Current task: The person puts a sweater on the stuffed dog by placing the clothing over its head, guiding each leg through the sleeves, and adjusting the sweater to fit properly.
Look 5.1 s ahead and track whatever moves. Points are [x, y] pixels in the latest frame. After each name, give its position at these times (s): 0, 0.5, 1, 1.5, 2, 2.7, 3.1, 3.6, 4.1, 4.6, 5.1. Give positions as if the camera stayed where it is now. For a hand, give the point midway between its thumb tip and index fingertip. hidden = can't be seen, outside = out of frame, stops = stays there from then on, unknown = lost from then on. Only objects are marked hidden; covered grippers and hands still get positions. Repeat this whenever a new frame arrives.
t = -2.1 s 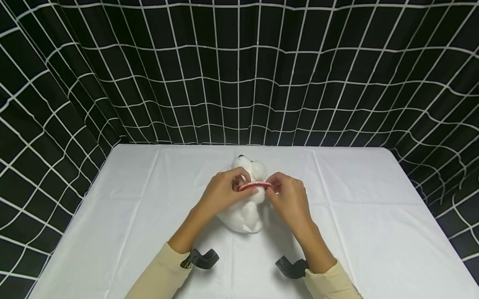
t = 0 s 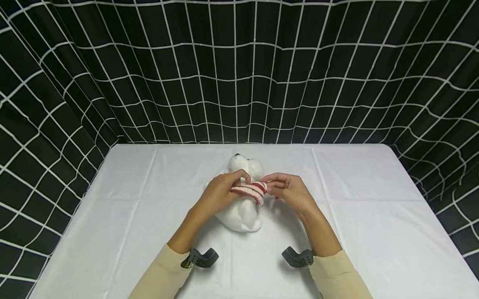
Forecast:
left hand: [257, 184] [257, 186] [262, 184] [261, 184] [260, 186] [261, 187] [261, 188] [263, 190] [259, 193] [236, 187] [240, 194]
right hand: [272, 181] [273, 180] [277, 186] [273, 184] [272, 185] [275, 186] [272, 185] [271, 186] [275, 188] [279, 189] [274, 188]

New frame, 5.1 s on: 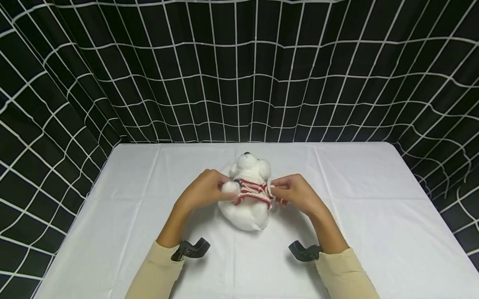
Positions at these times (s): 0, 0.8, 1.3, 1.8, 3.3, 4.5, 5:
white stuffed dog: [248, 195] [250, 195] [252, 195] [254, 196] [255, 200] [259, 204] [260, 209]
red and white striped sweater: [254, 191] [255, 190] [256, 189] [257, 189] [255, 193] [261, 194] [261, 201]
left hand: [242, 192] [244, 189] [244, 189] [241, 191] [252, 182] [253, 182] [257, 181]
right hand: [276, 187] [277, 189] [279, 192] [289, 190] [279, 185] [282, 185] [286, 197]

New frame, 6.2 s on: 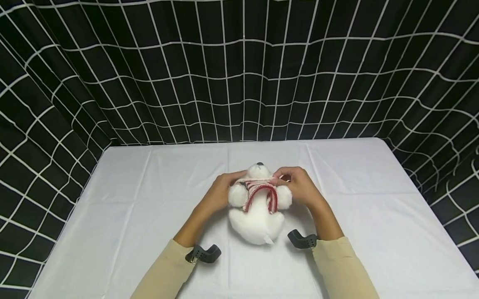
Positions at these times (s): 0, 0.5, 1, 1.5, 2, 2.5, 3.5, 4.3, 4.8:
white stuffed dog: [257, 205] [254, 205] [247, 204] [254, 200] [254, 200] [254, 199] [256, 195] [252, 195] [249, 202]
red and white striped sweater: [260, 187] [255, 190] [246, 191] [254, 185] [254, 191] [255, 198] [257, 192] [251, 190] [249, 192]
left hand: [256, 178] [246, 180] [237, 201] [248, 207] [242, 203] [231, 201] [252, 180] [247, 175] [260, 178]
right hand: [280, 180] [279, 182] [285, 204] [282, 204] [291, 206] [298, 205] [255, 195] [252, 206] [265, 185]

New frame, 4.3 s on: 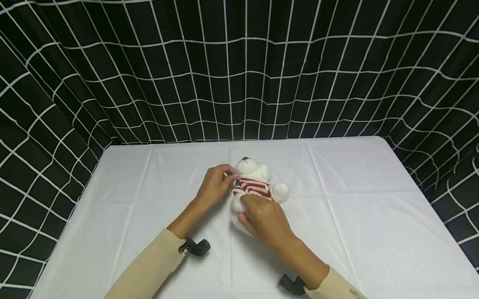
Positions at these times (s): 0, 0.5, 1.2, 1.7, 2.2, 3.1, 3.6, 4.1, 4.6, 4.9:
red and white striped sweater: [253, 189] [251, 191] [254, 191] [254, 189] [253, 184] [241, 195] [235, 200] [238, 166] [240, 172] [243, 171]
left hand: [248, 174] [262, 176] [257, 171] [247, 188] [251, 179] [249, 181] [253, 168] [257, 166] [255, 166] [251, 168]
right hand: [254, 204] [268, 184] [281, 190] [279, 184] [271, 180] [276, 177] [269, 181] [264, 180] [263, 184] [263, 185]

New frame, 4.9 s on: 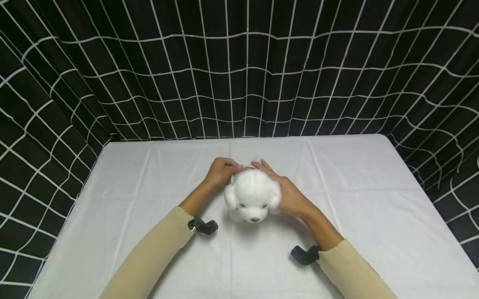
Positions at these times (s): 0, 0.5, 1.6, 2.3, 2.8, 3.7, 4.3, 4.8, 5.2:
left hand: [252, 166] [249, 167] [239, 172] [243, 190] [246, 195] [238, 190] [236, 190] [237, 182] [239, 185]
right hand: [264, 184] [273, 181] [277, 175] [278, 185] [270, 190] [279, 184] [262, 189] [263, 191] [284, 180]

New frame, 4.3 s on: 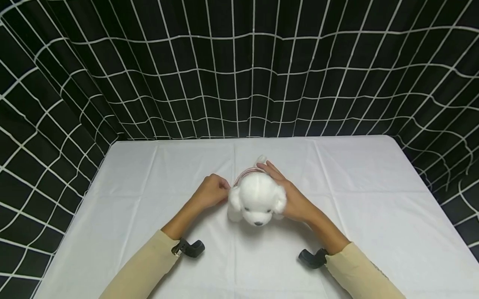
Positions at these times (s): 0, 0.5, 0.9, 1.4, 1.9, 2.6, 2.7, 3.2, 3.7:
left hand: [240, 190] [242, 182] [243, 185] [255, 190] [265, 190] [256, 190] [252, 192] stops
right hand: [267, 189] [267, 191] [289, 180] [286, 189] [287, 187] [291, 182] [285, 187] [275, 188] [276, 191]

